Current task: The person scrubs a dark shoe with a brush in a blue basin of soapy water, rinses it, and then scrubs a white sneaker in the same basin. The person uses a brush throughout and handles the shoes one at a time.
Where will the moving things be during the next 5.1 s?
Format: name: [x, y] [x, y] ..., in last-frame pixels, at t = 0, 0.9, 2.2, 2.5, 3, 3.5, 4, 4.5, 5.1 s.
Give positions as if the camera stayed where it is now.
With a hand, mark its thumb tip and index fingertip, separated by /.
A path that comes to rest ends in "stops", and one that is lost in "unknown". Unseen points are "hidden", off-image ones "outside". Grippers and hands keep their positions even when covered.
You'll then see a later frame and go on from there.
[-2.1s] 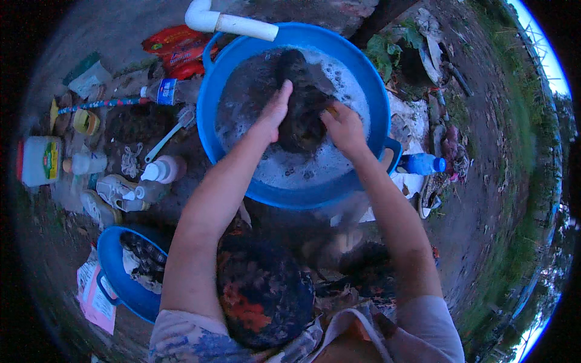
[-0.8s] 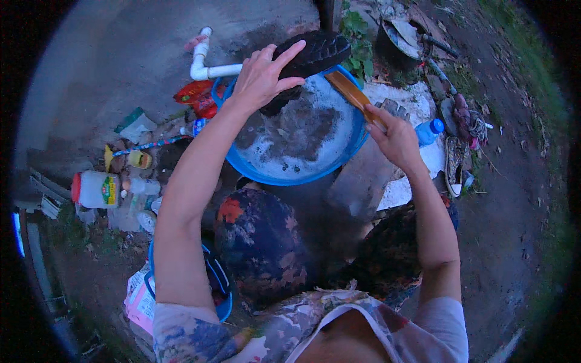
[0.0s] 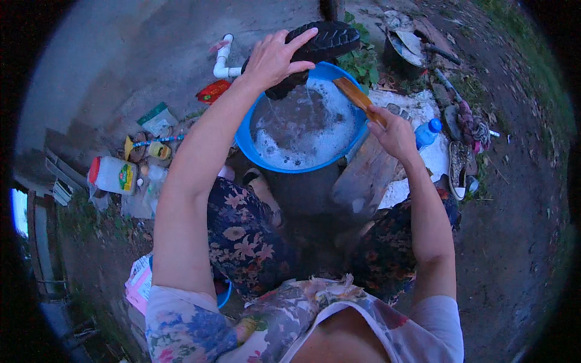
dark shoe: [307, 50] [200, 133] [185, 156] stops
wooden scrub brush: [359, 100] [407, 104] [432, 100] [468, 53] outside [334, 93] [278, 124] [172, 157] hidden
blue bottle with blue cap: [427, 133] [427, 133] [427, 133] [427, 133] [238, 60] [138, 190] [142, 181] stops
wooden plank: [368, 171] [368, 171] [368, 171] [368, 171] [368, 171] [368, 171] [368, 171] [368, 171] [371, 159]
left hand: [311, 65]/[313, 31] [175, 137]/[185, 139] [365, 203]/[367, 193] [407, 136]/[402, 110] [203, 122]/[183, 92] [137, 184]/[127, 194] [138, 189]/[139, 191] [163, 151]/[169, 150] [210, 131]/[219, 109]
right hand: [372, 126]/[372, 108] [403, 128]/[404, 114] [437, 129]/[440, 118] [468, 99]/[472, 81] [243, 50]/[246, 30] [312, 129]/[320, 112] [258, 154]/[262, 131] [312, 165]/[319, 155] [369, 188]/[379, 194]

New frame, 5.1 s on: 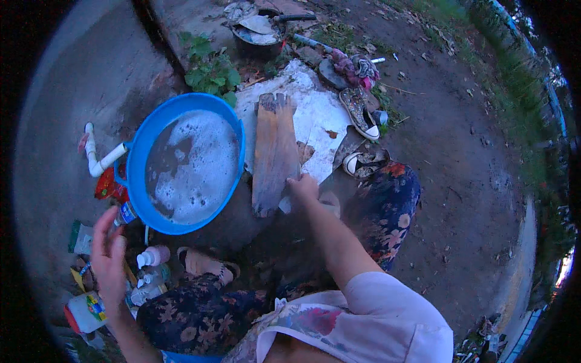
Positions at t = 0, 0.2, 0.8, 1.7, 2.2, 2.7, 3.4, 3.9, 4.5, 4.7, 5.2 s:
wooden plank: [275, 154] [270, 154] [279, 88] [277, 79] stops
left hand: [118, 238]/[112, 212] [167, 234]/[162, 206] [193, 212]/[191, 189] [174, 210]/[174, 204] [188, 169]/[184, 167] [232, 186]/[230, 186] [191, 167]/[189, 167] [234, 185]/[233, 185] [195, 166]/[194, 169] [215, 170]/[214, 171] [172, 183]/[173, 177]
right hand: [288, 181]/[301, 179] [283, 178]/[291, 183] [290, 106]/[296, 108] [252, 121]/[255, 111] [255, 141]/[257, 118] [254, 145]/[254, 121] [254, 155]/[250, 136] [262, 140]/[256, 122] [267, 151]/[263, 136] [257, 151]/[257, 137] [254, 151]/[258, 140]

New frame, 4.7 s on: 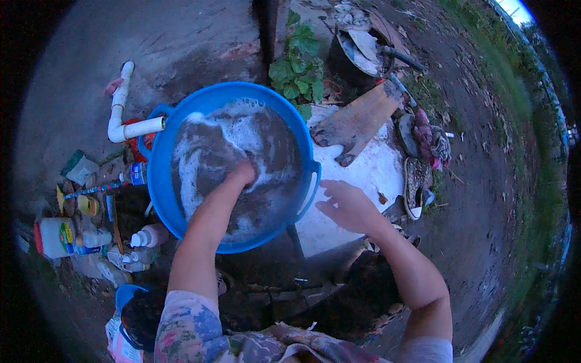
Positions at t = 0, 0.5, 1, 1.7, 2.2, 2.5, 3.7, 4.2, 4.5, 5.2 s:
wooden plank: [359, 122] [359, 122] [359, 122] [389, 128] [347, 213] [363, 244] stops
large blue basin: [231, 167] [231, 167] [231, 167] [236, 166] [235, 159] [238, 165] [353, 169] [366, 149] [365, 163] [364, 156]
left hand: [254, 172]/[252, 171] [207, 178]/[210, 171] [145, 180]/[140, 174] [160, 164]/[153, 163] [168, 176]/[164, 165] [168, 186]/[162, 173] [285, 149]/[281, 146] [341, 74]/[335, 72] [299, 122]/[295, 121] [322, 94]/[313, 97]
right hand: [321, 206]/[326, 185] [314, 197]/[322, 183] [367, 160]/[370, 161] [416, 152]/[408, 158] [354, 245]/[359, 243] [312, 179]/[323, 182] [423, 191]/[425, 195] [450, 163]/[445, 158] [436, 187]/[437, 176] [450, 167]/[445, 160]

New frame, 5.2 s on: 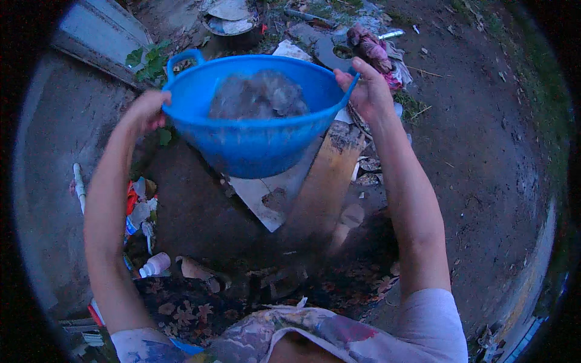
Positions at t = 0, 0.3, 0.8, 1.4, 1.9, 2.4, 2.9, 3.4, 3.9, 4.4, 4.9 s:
large blue basin: [257, 113] [265, 99] [241, 146] [232, 98] [211, 210] [172, 197] [165, 199] [159, 206] [162, 203] [161, 199] [171, 191]
left hand: [169, 101]/[165, 108] [188, 45]/[179, 59] [168, 183]/[167, 181] [172, 28]/[164, 31] [119, 206]/[116, 190] [146, 242]/[145, 237] [151, 245]/[146, 241] [151, 245]/[147, 240] [148, 243]/[144, 237] [151, 237]/[135, 229] [154, 235]/[136, 227]
right hand: [351, 62]/[350, 59] [362, 59]/[361, 58] [319, 108]/[318, 107] [342, 100]/[343, 105] [292, 156]/[294, 161] [215, 156]/[212, 148] [79, 183]/[79, 171] [72, 188]/[78, 178] [78, 183]/[78, 173] [79, 181]/[76, 170] [197, 132]/[207, 114]

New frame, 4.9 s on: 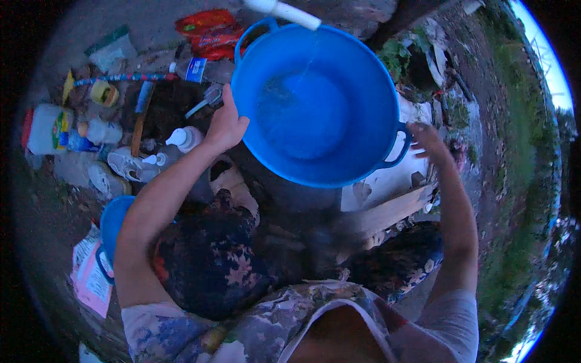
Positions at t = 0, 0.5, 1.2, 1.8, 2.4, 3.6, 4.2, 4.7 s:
large blue basin: [315, 105] [367, 155] [366, 164] [301, 98] stops
white sneaker: [108, 181] [108, 181] [108, 181] [108, 181] [112, 178] [38, 196] [325, 85] [270, 73]
white sneaker: [133, 166] [133, 166] [133, 166] [133, 166] [133, 166] [62, 220] [321, 128] [324, 106]
left hand: [243, 115]/[226, 81] [312, 67]/[307, 57] [305, 91]/[295, 75] [228, 105]/[219, 90] [124, 185]/[114, 178] [40, 222]/[43, 212] [303, 98]/[298, 87] [257, 116]/[259, 113]
right hand: [408, 118]/[413, 114] [412, 169]/[405, 165] [403, 165]/[396, 161] [379, 98]/[386, 80] outside [390, 136]/[388, 125] [368, 118]/[349, 110] [369, 118]/[358, 106]

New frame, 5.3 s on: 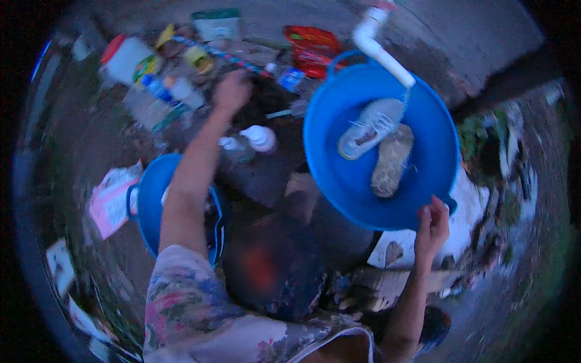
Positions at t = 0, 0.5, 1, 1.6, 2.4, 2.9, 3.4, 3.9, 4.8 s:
wooden scrub brush: hidden [211, 61] [422, 161] [389, 136] [397, 121] [394, 117] [379, 124] [412, 125] [415, 109]
white sneaker: [371, 128] [371, 128] [363, 122] [369, 127] [355, 129] [371, 122] [365, 124] [361, 118] [369, 127]
left hand: [247, 83]/[244, 77] [204, 91]/[201, 77] [365, 144]/[364, 142] [368, 132]/[368, 135] [360, 112]/[372, 114] [358, 104]/[377, 107] [361, 106]/[379, 109] [388, 132]/[387, 129] [367, 110]/[379, 112]
right hand: [426, 208]/[432, 197] [421, 195]/[427, 183] [410, 153]/[407, 158] [362, 137]/[370, 139] [393, 134]/[404, 125] [391, 136]/[403, 122] [373, 144]/[388, 127] [409, 143]/[420, 128] [401, 127]/[416, 112]

